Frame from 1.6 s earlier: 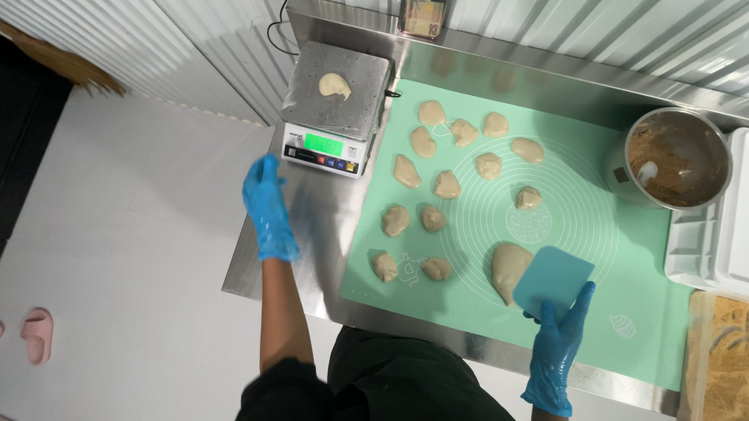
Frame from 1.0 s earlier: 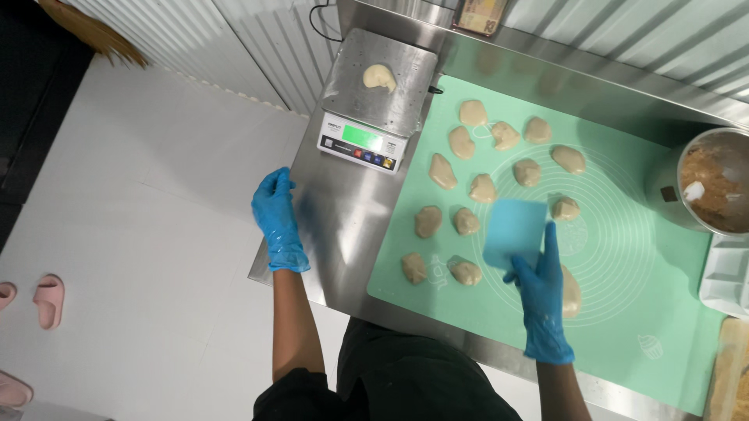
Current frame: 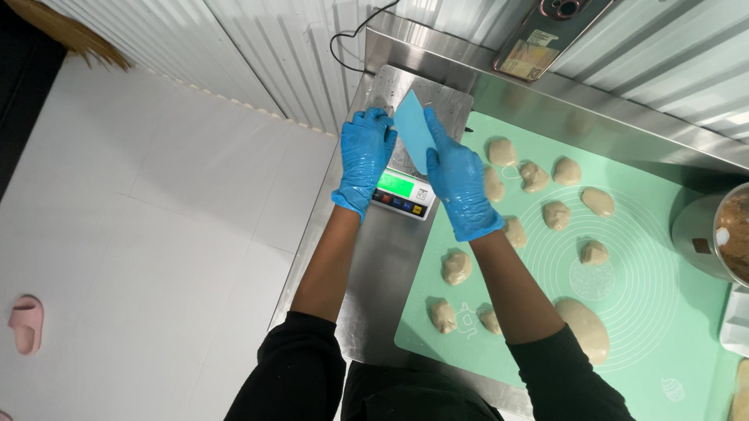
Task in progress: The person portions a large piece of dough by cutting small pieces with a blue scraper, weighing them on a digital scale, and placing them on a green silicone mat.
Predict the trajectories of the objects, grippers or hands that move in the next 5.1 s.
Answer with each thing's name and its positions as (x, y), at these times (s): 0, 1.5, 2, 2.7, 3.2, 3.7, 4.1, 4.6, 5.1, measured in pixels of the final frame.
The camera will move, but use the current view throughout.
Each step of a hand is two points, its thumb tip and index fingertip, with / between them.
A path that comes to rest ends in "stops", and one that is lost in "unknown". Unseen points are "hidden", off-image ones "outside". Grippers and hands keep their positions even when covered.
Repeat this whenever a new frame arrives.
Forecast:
blue plastic dough scraper: (414, 132) (659, 326) (644, 318) (693, 351) (698, 364) (682, 369) (686, 398) outside (591, 319)
small dough piece: (392, 119) (423, 132) (403, 125) (412, 126) (412, 126) (405, 117) (478, 169) (545, 277) (547, 267)
left hand: (393, 132)/(388, 125) (547, 306)/(546, 298) (388, 114)/(388, 112) (598, 310)/(592, 303) (434, 191)/(434, 174) (405, 120)/(393, 96) (479, 167)/(484, 163) (543, 260)/(555, 248) (554, 299)/(561, 292)
right hand: (431, 154)/(431, 108) (658, 356)/(702, 329) (643, 347)/(686, 320) (687, 381)/(739, 359) (695, 395)/(746, 377) (679, 399)/(730, 383) outside/(728, 411) outside (599, 331)/(619, 295)

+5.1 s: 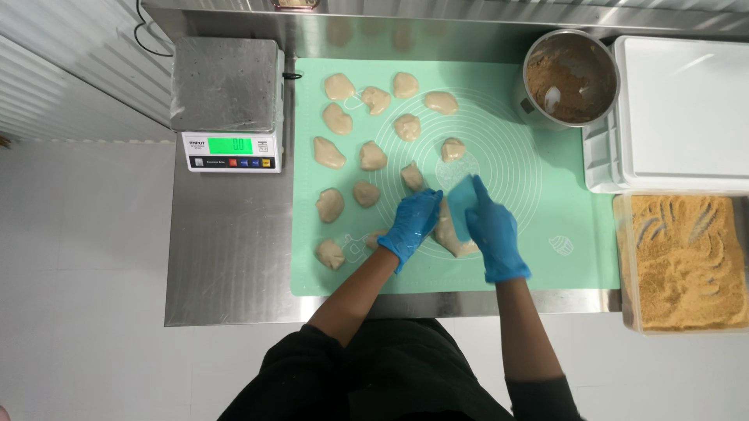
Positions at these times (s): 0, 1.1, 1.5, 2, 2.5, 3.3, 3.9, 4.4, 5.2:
blue plastic dough scraper: (463, 207) (447, 237) (471, 224) (514, 222) (306, 115) (228, 96) (316, 90) (513, 193) (416, 179)
small dough piece: hidden (432, 243) (251, 94) (222, 90) (222, 90) (222, 104) (217, 94) stops
large dough lump: (451, 232) (464, 223) stops
left hand: (435, 203)/(441, 195) (441, 245)/(437, 239) (251, 97)/(249, 80) (150, 197)/(149, 191) (175, 159)/(169, 145) (228, 108)/(221, 102) (244, 189)/(237, 178) (462, 221)/(463, 219) (219, 124)/(191, 97)
right hand: (472, 214)/(479, 177) (449, 244)/(463, 215) (476, 229)/(492, 194) (513, 238)/(543, 209) (325, 136)/(326, 90) (255, 112)/(235, 73) (335, 112)/(339, 62) (522, 218)/(548, 181) (430, 197)/(440, 162)

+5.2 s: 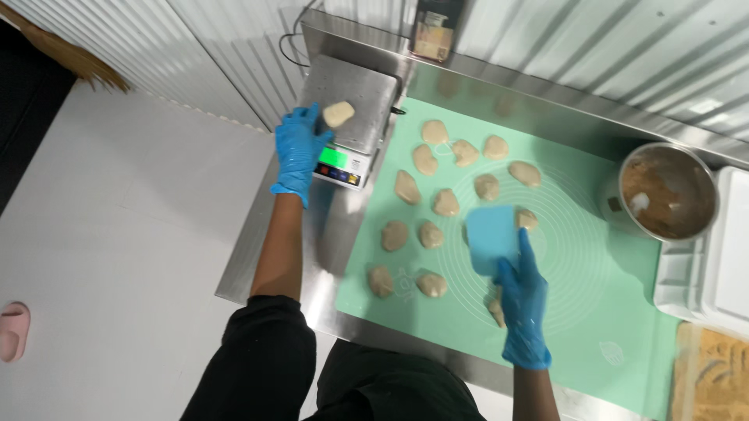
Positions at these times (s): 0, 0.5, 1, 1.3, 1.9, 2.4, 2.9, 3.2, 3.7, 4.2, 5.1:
blue plastic dough scraper: (493, 240) (349, 119) (329, 113) (468, 173) (611, 300) (583, 282) (619, 312) (642, 330) (559, 303) (522, 305) (516, 290)
small dough piece: (338, 113) (332, 110) (347, 106) (347, 106) (347, 106) (346, 104) (414, 122) (565, 193) (574, 216) stops
large dough lump: (497, 304) (497, 304) (497, 304) (497, 304) (497, 304) (497, 304) (497, 304) (497, 304) (497, 304) (516, 308) (518, 307)
left hand: (328, 133)/(315, 105) (330, 124)/(323, 116) (307, 114)/(303, 111) (386, 210)/(389, 209) (502, 286)/(515, 278) (344, 110)/(319, 89) (414, 126)/(407, 106) (566, 200)/(566, 193) (516, 273)/(525, 263) (502, 296)/(507, 291) (480, 274)/(478, 267)
right hand: (502, 262)/(522, 232) (367, 137)/(361, 100) (350, 128)/(337, 94) (480, 199)/(497, 164) (616, 326)/(650, 304) (585, 306)/(617, 282) (620, 334)/(657, 312) (643, 360)/(684, 338) (567, 322)/(587, 292) (532, 318)/(543, 287) (521, 302)/(548, 275)

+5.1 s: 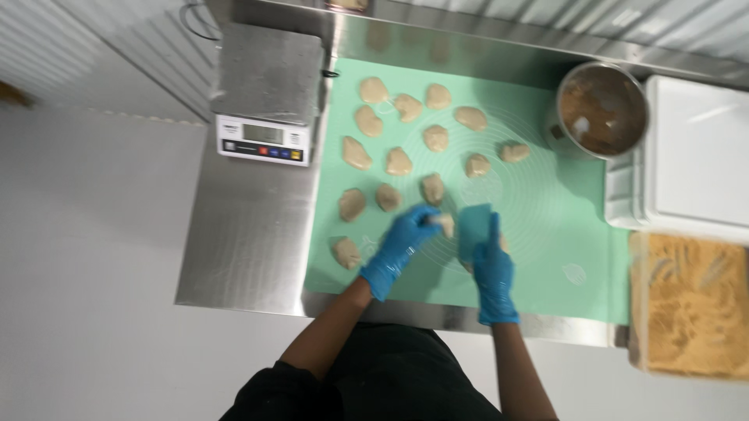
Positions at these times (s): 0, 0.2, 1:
blue plastic dough scraper: (474, 234) (490, 241) (538, 256)
small dough piece: (444, 223) (297, 94) (253, 75)
left hand: (438, 226)/(435, 220) (294, 106)/(293, 87) (474, 261)/(469, 241)
right hand: (481, 244)/(500, 212) (494, 258)/(517, 226) (538, 275)/(573, 248)

